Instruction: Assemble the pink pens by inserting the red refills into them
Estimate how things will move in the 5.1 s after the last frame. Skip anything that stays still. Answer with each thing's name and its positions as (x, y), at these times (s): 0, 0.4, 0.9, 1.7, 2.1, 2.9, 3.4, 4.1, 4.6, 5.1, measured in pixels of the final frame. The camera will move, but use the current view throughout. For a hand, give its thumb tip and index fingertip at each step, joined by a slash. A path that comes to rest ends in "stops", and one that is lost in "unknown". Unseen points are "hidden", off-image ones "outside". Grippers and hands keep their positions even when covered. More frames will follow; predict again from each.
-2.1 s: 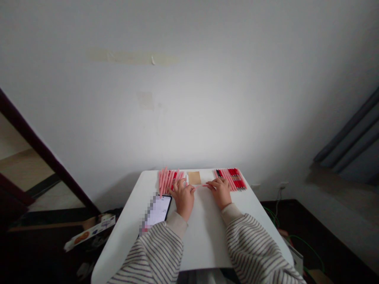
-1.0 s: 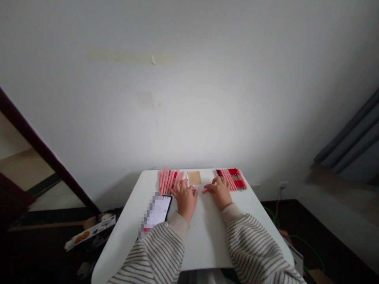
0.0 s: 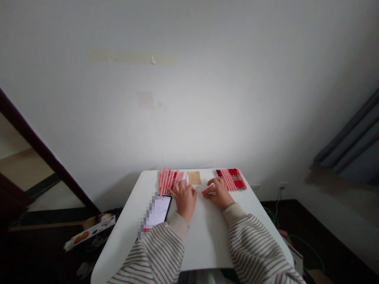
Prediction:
left hand: (196, 189)/(193, 191) (198, 192)/(197, 193) (205, 197)/(203, 197) (202, 191)/(201, 191) (200, 190)/(198, 189) (199, 192)/(198, 192) (193, 189)/(191, 186) (185, 187)/(183, 186) (189, 187)/(187, 185) (199, 188)/(197, 188)
right hand: (205, 195)/(203, 193) (208, 189)/(205, 189) (209, 189)/(206, 187) (209, 189)/(205, 187) (209, 189)/(205, 187) (209, 189)/(205, 187) (212, 187)/(209, 184) (212, 187)/(209, 187) (212, 185)/(209, 185) (208, 186)/(206, 179)

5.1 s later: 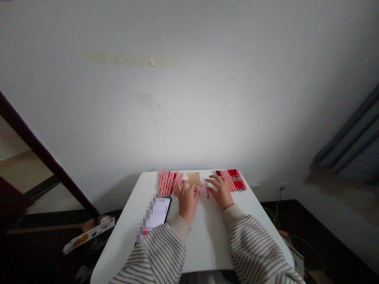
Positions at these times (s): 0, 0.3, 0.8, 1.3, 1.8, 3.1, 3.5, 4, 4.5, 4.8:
left hand: (199, 189)/(197, 189) (200, 189)/(199, 189) (198, 189)/(198, 187) (193, 188)/(194, 186) (192, 185)/(189, 188) (190, 189)/(187, 187) (199, 190)/(198, 186) (198, 190)/(198, 189) (192, 189)/(192, 189) (191, 190)/(192, 191)

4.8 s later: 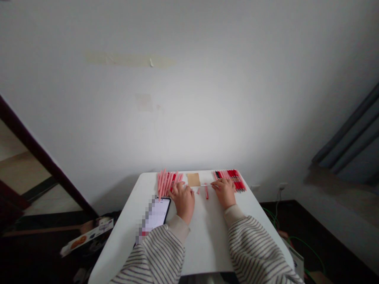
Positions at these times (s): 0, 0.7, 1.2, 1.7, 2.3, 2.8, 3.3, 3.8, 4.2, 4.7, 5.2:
thin pen refill: (206, 185) (207, 185) (207, 185) (203, 186) (201, 189) (200, 188) (196, 186) (195, 186) (194, 186) (194, 186) (198, 189)
left hand: (191, 191)/(191, 192) (191, 192)/(191, 191) (189, 191)/(190, 190) (194, 191)/(192, 190) (199, 191)/(199, 189) (196, 190)/(196, 191) (192, 191)/(191, 190) (193, 194)/(192, 192) (194, 195)/(192, 193) (194, 194)/(190, 191) (183, 187)/(178, 183)

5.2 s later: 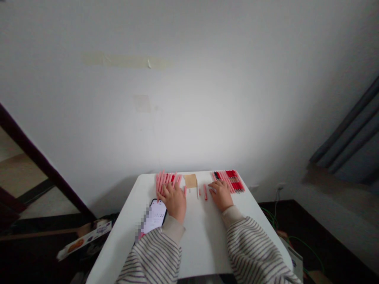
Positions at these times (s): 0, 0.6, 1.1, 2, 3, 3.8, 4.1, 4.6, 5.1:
pink pen barrel: (185, 192) (185, 192) (185, 192) (190, 188) (196, 189) stops
left hand: (182, 188)/(177, 184) (180, 190)/(177, 184) (181, 188)/(177, 184) (190, 189)/(190, 184) (200, 192)/(201, 191) stops
right hand: (211, 189)/(208, 186) (211, 190)/(208, 188) (202, 193)/(200, 187) (205, 188)/(207, 184) (208, 185)/(211, 186) (208, 185)/(210, 186) (206, 187)/(205, 188) stops

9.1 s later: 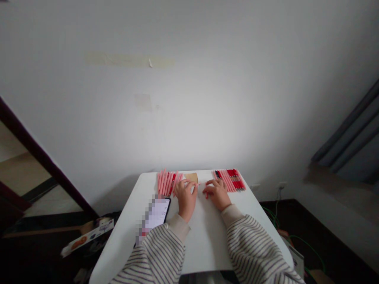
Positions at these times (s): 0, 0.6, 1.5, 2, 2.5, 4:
pink pen cap: (207, 193) (207, 188) (206, 184) (205, 186) (204, 186) (208, 181)
right hand: (208, 192)/(203, 193) (208, 187)/(204, 187) (209, 185)/(205, 183) (207, 187)/(203, 184) (206, 187)/(203, 185) (209, 183)/(206, 178)

